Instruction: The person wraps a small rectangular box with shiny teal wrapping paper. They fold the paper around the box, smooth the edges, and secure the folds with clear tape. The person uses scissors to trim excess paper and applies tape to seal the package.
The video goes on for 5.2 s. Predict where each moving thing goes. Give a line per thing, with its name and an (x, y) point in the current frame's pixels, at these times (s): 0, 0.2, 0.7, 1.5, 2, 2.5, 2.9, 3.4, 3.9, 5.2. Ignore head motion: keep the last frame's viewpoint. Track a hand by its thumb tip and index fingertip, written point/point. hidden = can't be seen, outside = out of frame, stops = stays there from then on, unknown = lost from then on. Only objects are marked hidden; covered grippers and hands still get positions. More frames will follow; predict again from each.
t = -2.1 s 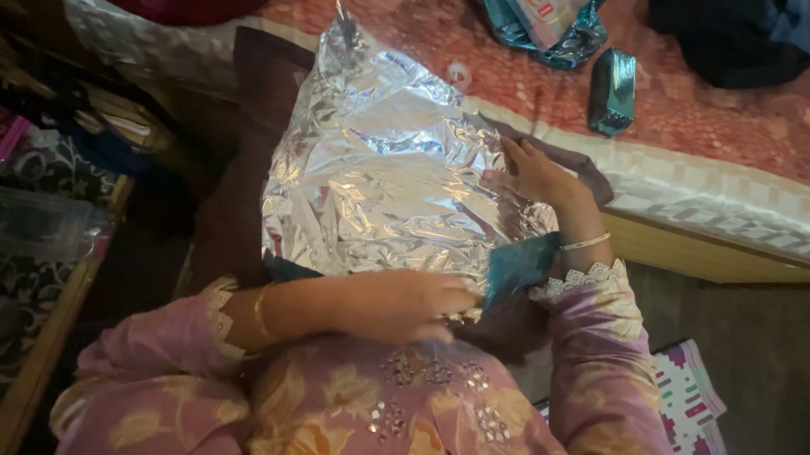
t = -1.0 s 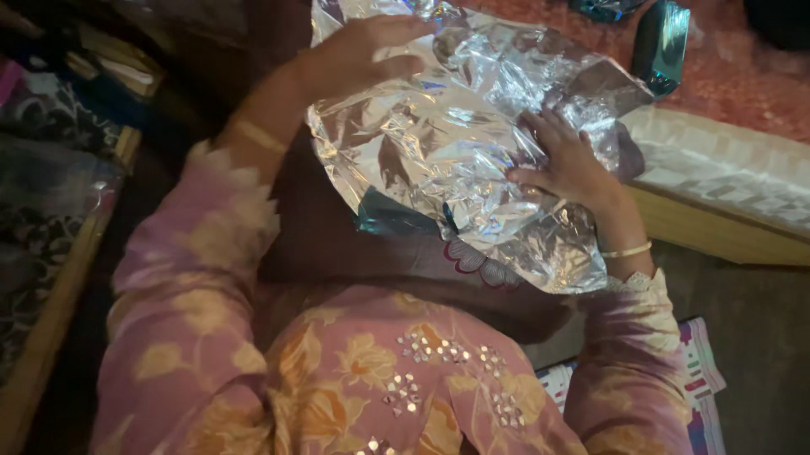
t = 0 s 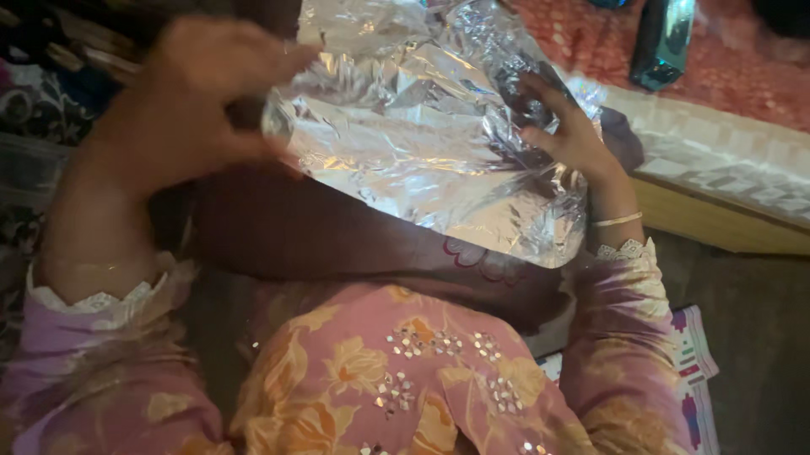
teal and silver foil wrapping sheet: (430, 133) (450, 144) (439, 127) (406, 111) (409, 121) (426, 128) (422, 125) (423, 131) (428, 139) (431, 147)
clear box of brush pens: outside outside outside outside outside (457, 130) (470, 124) (470, 122) (443, 127) (488, 116)
left hand: (297, 164)/(300, 78) (416, 115)/(403, 78) (453, 157)/(482, 96) (526, 145)/(531, 73) (522, 129)/(526, 64) outside (407, 216)/(413, 181) (289, 121)/(251, 100) (328, 7)/(322, 0) (423, 203)/(478, 114)
right hand: (525, 138)/(528, 85) (561, 92)/(566, 77) (560, 93)/(561, 72) outside (689, 45)/(737, 26) (484, 197)/(477, 174) (523, 148)/(535, 120) (521, 131)/(528, 105) (488, 160)/(486, 134) (547, 129)/(563, 130)

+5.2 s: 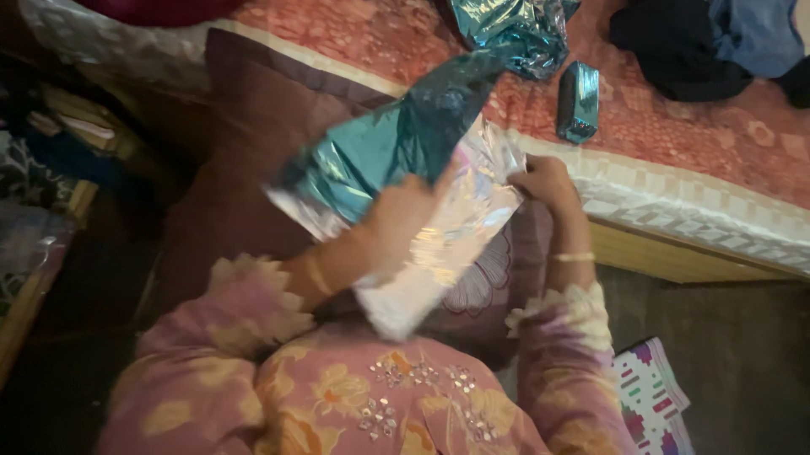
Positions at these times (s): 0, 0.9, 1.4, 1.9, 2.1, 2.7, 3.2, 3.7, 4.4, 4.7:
teal and silver foil wrapping sheet: (405, 190) (393, 175) (385, 174) (382, 168) (389, 167) (393, 177) (399, 179) (384, 177) (394, 178) (400, 181)
clear box of brush pens: (453, 162) (410, 177) (406, 172) (395, 162) (400, 162) (424, 167) (434, 166) (436, 164) (432, 163) (442, 154)
small roll of clear tape: hidden (509, 169) (509, 169) (509, 169) (506, 158) (548, 156) (565, 153) (657, 156) (542, 131) (545, 133)
left hand: (400, 239)/(445, 160) (393, 213)/(399, 185) (425, 209)/(429, 184) (426, 188)/(428, 158) (432, 196)/(431, 160) (422, 204)/(429, 169) (414, 201)/(430, 172) (411, 199)/(423, 171) (427, 208)/(425, 170) (432, 205)/(440, 179)
right hand: (505, 173)/(519, 174) (455, 240)/(477, 199) (440, 250)/(468, 181) (445, 244)/(468, 183) (508, 185)/(516, 173) (546, 168)/(545, 159) (558, 163)/(557, 152) (705, 168)/(671, 156) (534, 138)/(529, 135) (550, 128)/(555, 94)

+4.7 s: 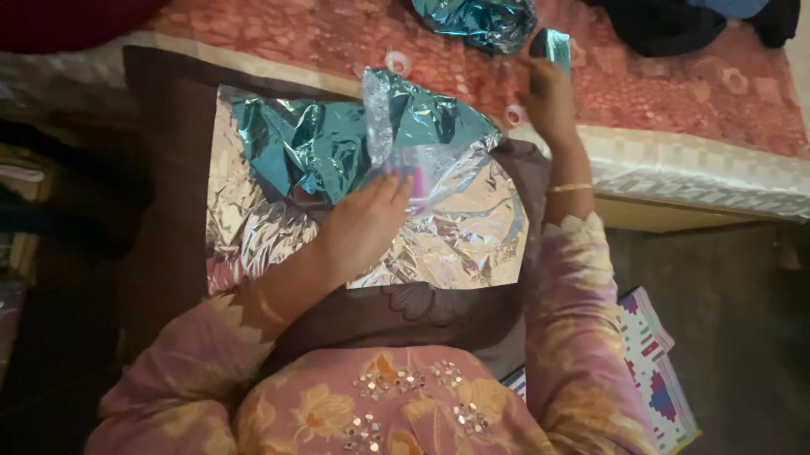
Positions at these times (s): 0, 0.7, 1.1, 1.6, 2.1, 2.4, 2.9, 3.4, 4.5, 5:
teal and silver foil wrapping sheet: (361, 187) (366, 186) (367, 191) (366, 173) (362, 167) (362, 164) (347, 175) (352, 177) (347, 172) (355, 160)
clear box of brush pens: (386, 177) (321, 210) (321, 210) (321, 210) (340, 169) (340, 171) (343, 183) (353, 178) (355, 173) (347, 177)
left hand: (400, 207)/(404, 178) (261, 161)/(269, 124) (212, 162)/(226, 158) (210, 79)/(185, 69) (247, 140)/(233, 150) (244, 143)/(225, 158) (232, 170)/(225, 165) (245, 190)/(221, 169) (320, 176)/(326, 158) (325, 116)/(317, 100)
right hand: (518, 94)/(519, 56) (476, 110)/(464, 92) (522, 158)/(506, 168) (539, 157)/(515, 125) (374, 192)/(356, 163) (380, 191)/(382, 156) (393, 179)/(419, 164) (406, 168)/(436, 152) (420, 168)/(429, 161) (425, 199)/(429, 169)

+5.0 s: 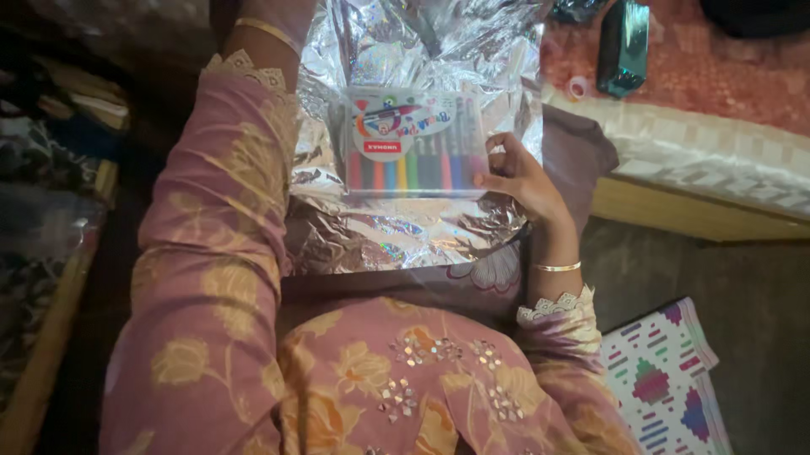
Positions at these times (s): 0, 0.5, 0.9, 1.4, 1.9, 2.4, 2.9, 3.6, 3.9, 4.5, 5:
teal and silver foil wrapping sheet: (411, 126) (394, 147) (381, 159) (377, 164) (373, 171) (390, 176) (393, 165) (399, 177) (405, 175) (387, 189) (380, 197)
clear box of brush pens: (413, 143) (411, 136) (404, 150) (403, 171) (409, 185) (402, 179) (403, 169) (415, 169) (415, 173) (389, 174) (389, 174)
left hand: (388, 74)/(383, 56) (414, 188)/(414, 106) (412, 206)/(417, 158) (426, 235)/(414, 194) (434, 253)/(424, 199) (410, 278)/(428, 203) (389, 285)/(385, 250) (356, 113)/(352, 105) (356, 118)/(348, 112) (355, 302)/(356, 255) (275, 284)/(292, 264)
right hand: (476, 179)/(485, 148) (474, 177)/(482, 149) (481, 171)/(476, 152) (480, 189)/(482, 162) (488, 240)/(490, 185) (457, 272)/(446, 195) (443, 214)/(451, 180) (404, 196)/(394, 115) (402, 203)/(394, 118) (483, 289)/(469, 249) (521, 266)/(511, 245)

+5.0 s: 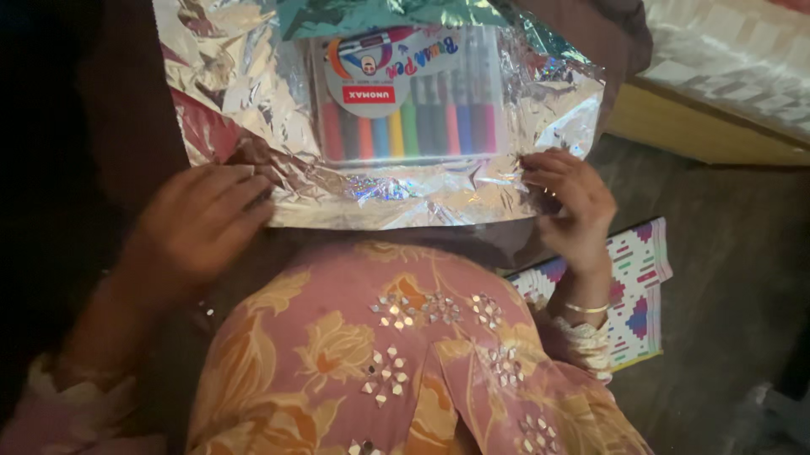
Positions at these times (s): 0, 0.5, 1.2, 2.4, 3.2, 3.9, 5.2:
teal and silver foil wrapping sheet: (380, 107) (364, 72) (336, 66) (339, 66) (354, 57) (373, 44) (377, 17)
clear box of brush pens: (408, 96) (408, 96) (408, 96) (408, 96) (408, 96) (408, 96) (456, 62)
left hand: (248, 222)/(268, 197) (218, 109)/(200, 97) (447, 200)/(470, 146) (425, 219)/(404, 119) (358, 179)/(332, 107) (345, 180)/(311, 91) (400, 133)/(379, 96)
right hand: (540, 198)/(533, 174) (539, 121)/(546, 113) (517, 122)/(526, 113) (435, 162)/(456, 131) (470, 136)/(469, 113) (490, 125)/(483, 99) (485, 49)/(460, 23)

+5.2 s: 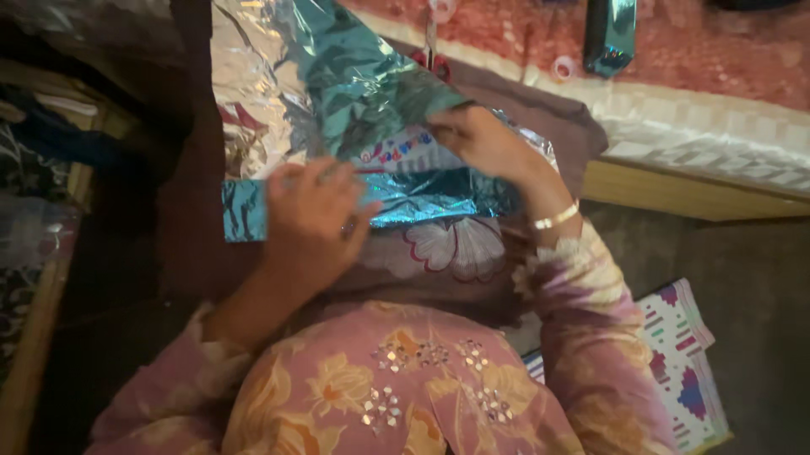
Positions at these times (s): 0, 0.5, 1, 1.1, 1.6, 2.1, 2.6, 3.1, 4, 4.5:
teal and silver foil wrapping sheet: (361, 126) (358, 95) (366, 101) (369, 101) (350, 95) stops
small roll of clear tape: (564, 67) (564, 67) (571, 69) (571, 82) (565, 48) (487, 114) (450, 138) (446, 130) (459, 131) (437, 132)
left hand: (377, 207)/(358, 182) (416, 215)/(395, 148) (401, 218)/(393, 152) (400, 218)/(399, 154) (442, 148)/(439, 85) (460, 130)/(467, 67) (425, 132)/(425, 124) (384, 115)/(401, 122) (406, 112)/(399, 111) (391, 113)/(381, 118)
right hand: (448, 138)/(426, 122) (445, 62)/(439, 44) (559, 47)/(568, 43) (568, 71)/(593, 68) (557, 63)/(578, 50) (471, 151)/(480, 126) (447, 174)/(450, 151) (451, 164)/(452, 144) (463, 164)/(468, 139) (446, 149)/(453, 138)

